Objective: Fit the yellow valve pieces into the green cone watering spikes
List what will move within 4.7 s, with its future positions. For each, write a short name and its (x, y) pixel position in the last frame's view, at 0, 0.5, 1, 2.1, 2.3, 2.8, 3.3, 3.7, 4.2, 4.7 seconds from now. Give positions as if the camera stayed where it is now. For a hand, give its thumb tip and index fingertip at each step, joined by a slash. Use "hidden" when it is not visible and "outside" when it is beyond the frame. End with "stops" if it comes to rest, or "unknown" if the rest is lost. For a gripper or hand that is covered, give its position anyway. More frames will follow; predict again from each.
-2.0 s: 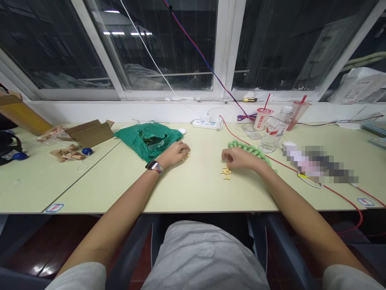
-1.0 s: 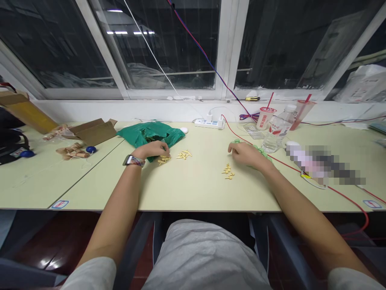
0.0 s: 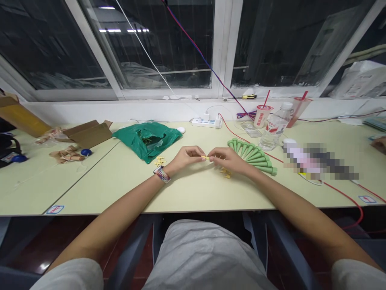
small yellow valve piece: (206, 158) (210, 159) (210, 156) (206, 153) (196, 144) (182, 149) hidden hidden hidden hidden
small yellow valve piece: hidden hidden hidden hidden hidden hidden hidden (162, 158) (180, 147) (208, 156)
left hand: (207, 160)/(204, 158) (210, 158)/(210, 159) (211, 155)/(208, 158) (204, 150)/(196, 162) (193, 145)/(194, 149) (180, 147)/(181, 148) (171, 145)/(174, 145) (165, 156)/(164, 156) (184, 146)/(181, 146) (208, 153)/(207, 152)
right hand: (210, 159)/(208, 161) (210, 160)/(211, 162) (213, 155)/(215, 160) (215, 155)/(214, 157) (222, 156)/(218, 155) (225, 161)/(222, 162) (222, 158)/(220, 160) (222, 153)/(220, 156) (216, 154)/(214, 158) (208, 160)/(208, 161)

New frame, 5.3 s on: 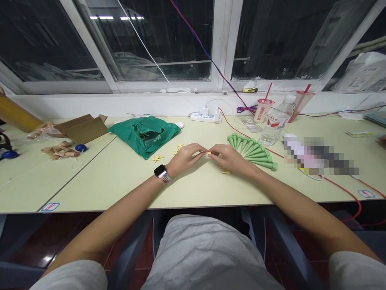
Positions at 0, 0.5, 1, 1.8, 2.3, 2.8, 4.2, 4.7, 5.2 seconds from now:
small yellow valve piece: (209, 153) (210, 152) (209, 152) (180, 140) (178, 140) hidden hidden hidden hidden
small yellow valve piece: hidden hidden hidden hidden hidden hidden (204, 154) (215, 146) (212, 149)
left hand: (206, 154)/(209, 154) (208, 151)/(206, 156) (205, 151)/(199, 161) (180, 139)/(180, 140) (178, 142)/(178, 137) (182, 144)/(184, 146) (201, 154)/(197, 152) (215, 146)/(215, 147) (214, 150)/(212, 149)
right hand: (209, 155)/(208, 157) (211, 153)/(212, 157) (211, 155)/(212, 157) (222, 154)/(217, 154) (225, 151)/(219, 156) (227, 154)/(221, 160) (210, 155)/(208, 156) (214, 146)/(218, 153) (212, 151)/(217, 158)

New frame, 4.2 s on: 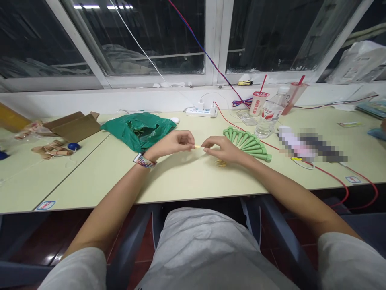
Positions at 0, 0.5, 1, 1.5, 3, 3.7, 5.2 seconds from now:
small yellow valve piece: (198, 147) (209, 140) (206, 143) (206, 144) (203, 144) (182, 132) hidden
left hand: (195, 148)/(191, 146) (209, 140)/(209, 141) (208, 143)/(206, 143) (205, 147)/(205, 145) (204, 145)/(201, 146) (180, 132)/(182, 134) (154, 152)/(160, 149)
right hand: (205, 149)/(203, 149) (208, 140)/(212, 147) (206, 145)/(211, 151) (206, 141)/(210, 150) (206, 147)/(207, 147) (213, 143)/(210, 143) (219, 144)/(212, 148)

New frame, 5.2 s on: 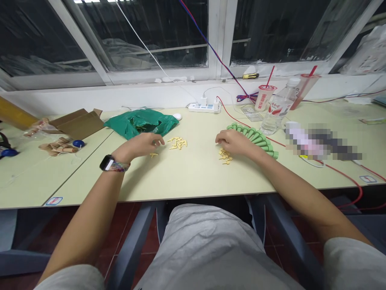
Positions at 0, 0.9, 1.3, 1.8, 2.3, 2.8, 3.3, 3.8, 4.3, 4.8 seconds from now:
small yellow valve piece: (154, 155) (211, 136) (212, 143) (211, 141) (210, 138) (210, 140) (210, 138) (178, 132) hidden hidden
left hand: (158, 148)/(163, 146) (213, 134)/(210, 135) (211, 144)/(211, 142) (210, 138)/(206, 145) (208, 135)/(202, 149) (206, 130)/(197, 148) (206, 134)/(200, 145) (176, 131)/(176, 133) (182, 133)/(181, 134) (187, 138)/(187, 141)
right hand: (224, 141)/(216, 145) (211, 136)/(213, 142) (211, 140)/(213, 146) (212, 142)/(212, 148) (213, 140)/(209, 139) (213, 141)/(209, 141) (216, 140)/(212, 139) (224, 144)/(217, 144) (223, 142)/(220, 146) (212, 152)/(217, 151)

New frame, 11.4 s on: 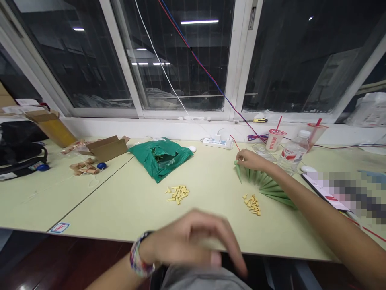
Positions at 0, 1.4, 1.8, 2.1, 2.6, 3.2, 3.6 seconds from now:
green cone watering spike: (238, 172) (186, 150) (193, 157) (198, 161) (204, 166) stops
small yellow valve piece: hidden (189, 180) (192, 180) (204, 167) (210, 163) stops
right hand: (238, 162)/(237, 162) (193, 182)/(189, 183) (193, 182)/(195, 181) (204, 169)/(203, 169) (209, 164)/(208, 163) stops

